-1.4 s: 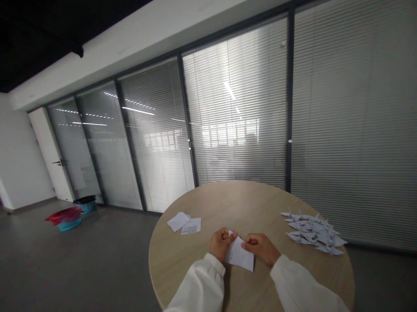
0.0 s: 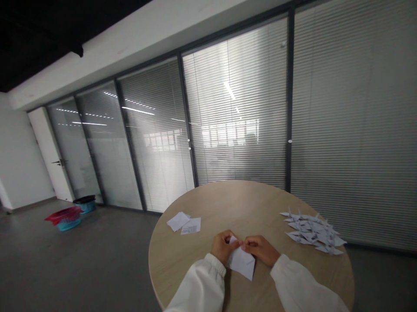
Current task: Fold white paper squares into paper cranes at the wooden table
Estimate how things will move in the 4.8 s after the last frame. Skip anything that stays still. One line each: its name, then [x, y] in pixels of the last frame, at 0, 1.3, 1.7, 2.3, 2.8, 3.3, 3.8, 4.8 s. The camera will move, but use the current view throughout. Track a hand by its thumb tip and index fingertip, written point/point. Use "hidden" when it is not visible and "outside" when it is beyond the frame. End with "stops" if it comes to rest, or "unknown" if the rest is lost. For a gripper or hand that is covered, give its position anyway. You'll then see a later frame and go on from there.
white folded origami paper: [242, 261] [239, 249] [240, 247] [247, 257] [238, 237] [240, 238] [242, 241] [244, 244]
left hand: [244, 242]/[237, 245] [238, 233]/[233, 237] [237, 232]/[232, 235] [246, 245]/[243, 252] [235, 232]/[234, 236] [240, 238]/[243, 239] [243, 240]/[247, 241] [249, 251]/[250, 247]
right hand: [242, 246]/[247, 255] [244, 242]/[246, 249] [247, 237]/[249, 244] [247, 237]/[244, 236] [247, 249]/[240, 244] [246, 241]/[246, 242] [247, 240]/[249, 242] [246, 244]/[247, 234]

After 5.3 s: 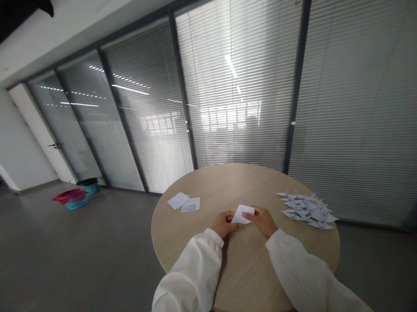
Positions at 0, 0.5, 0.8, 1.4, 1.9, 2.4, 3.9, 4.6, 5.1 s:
left hand: [244, 227]/[241, 221] [236, 213]/[234, 209] [234, 211]/[234, 210] [233, 209]/[233, 210] [232, 209]/[232, 210] [230, 207]/[232, 206] [232, 208]/[233, 208] [233, 209]/[231, 209] [229, 210]/[230, 209]

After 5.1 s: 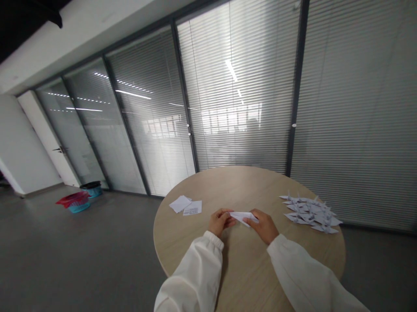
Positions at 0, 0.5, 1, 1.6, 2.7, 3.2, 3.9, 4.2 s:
left hand: [231, 214]/[232, 212] [230, 210]/[233, 212] [238, 216]/[237, 216] [234, 212]/[234, 215] [230, 208]/[230, 215] [237, 213]/[237, 219] [241, 217]/[241, 224] [243, 219]/[243, 227]

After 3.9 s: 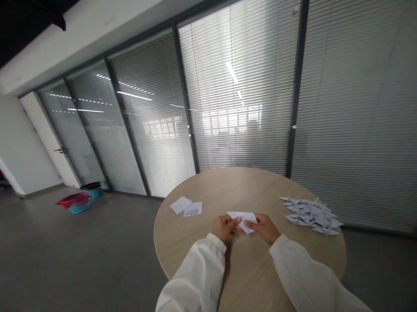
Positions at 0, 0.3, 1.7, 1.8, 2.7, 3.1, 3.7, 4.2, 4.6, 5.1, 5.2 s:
left hand: [242, 219]/[242, 226] [244, 221]/[244, 229] [247, 225]/[243, 233] [246, 225]/[243, 232] [243, 224]/[238, 207] [242, 223]/[240, 210] [240, 219]/[241, 214] [232, 211]/[234, 215] [237, 215]/[234, 216] stops
right hand: [245, 222]/[243, 222] [245, 222]/[243, 221] [246, 220]/[243, 220] [246, 220]/[243, 220] [246, 220]/[242, 220] [249, 212]/[242, 217] [249, 213]/[243, 222] [247, 216]/[243, 227] [246, 215]/[245, 217] [246, 218]/[247, 215] [248, 217]/[246, 212]

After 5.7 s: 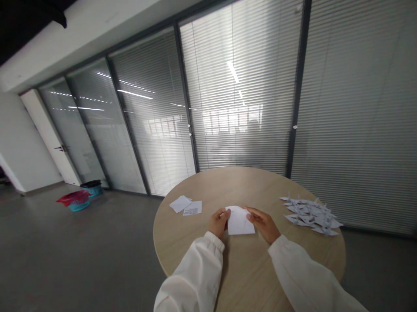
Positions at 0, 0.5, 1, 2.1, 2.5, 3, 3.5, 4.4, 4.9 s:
white folded origami paper: [240, 221] [238, 224] [238, 224] [240, 231] [239, 232] [239, 233] [239, 235] [241, 237] [240, 239]
left hand: [231, 210]/[230, 215] [230, 210]/[229, 215] [228, 208]/[231, 210] [239, 216]/[237, 219] [238, 216]/[236, 219] [238, 214]/[236, 219] [235, 212]/[236, 220] [242, 222]/[238, 222] [244, 223]/[239, 224]
right hand: [248, 216]/[242, 208] [247, 221]/[239, 217] [247, 221]/[239, 218] [243, 224]/[243, 228] [242, 226]/[242, 230] [241, 227]/[241, 230] [241, 228]/[243, 231] [241, 227]/[244, 232] [241, 228]/[244, 235]

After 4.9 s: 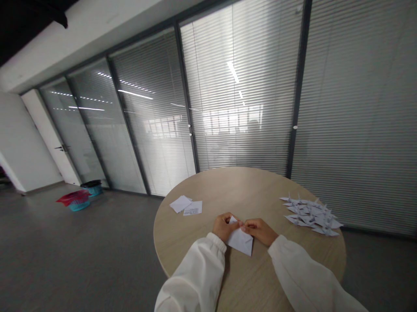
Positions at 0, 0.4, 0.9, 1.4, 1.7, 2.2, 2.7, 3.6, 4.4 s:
white folded origami paper: [240, 239] [240, 237] [239, 232] [238, 228] [243, 225] [249, 227] [238, 221] [240, 223] [241, 222]
left hand: [244, 224]/[239, 225] [242, 221]/[238, 222] [240, 219]/[236, 219] [236, 214]/[233, 217] [233, 211]/[235, 217] [241, 219]/[241, 223] [237, 216]/[237, 220] [242, 221]/[245, 221] [246, 227]/[247, 225]
right hand: [242, 228]/[245, 235] [242, 227]/[244, 233] [243, 225]/[244, 231] [245, 221]/[247, 228] [250, 215]/[250, 220] [253, 211]/[251, 211] [249, 220]/[241, 214] [245, 220]/[247, 223] [245, 222]/[248, 217]

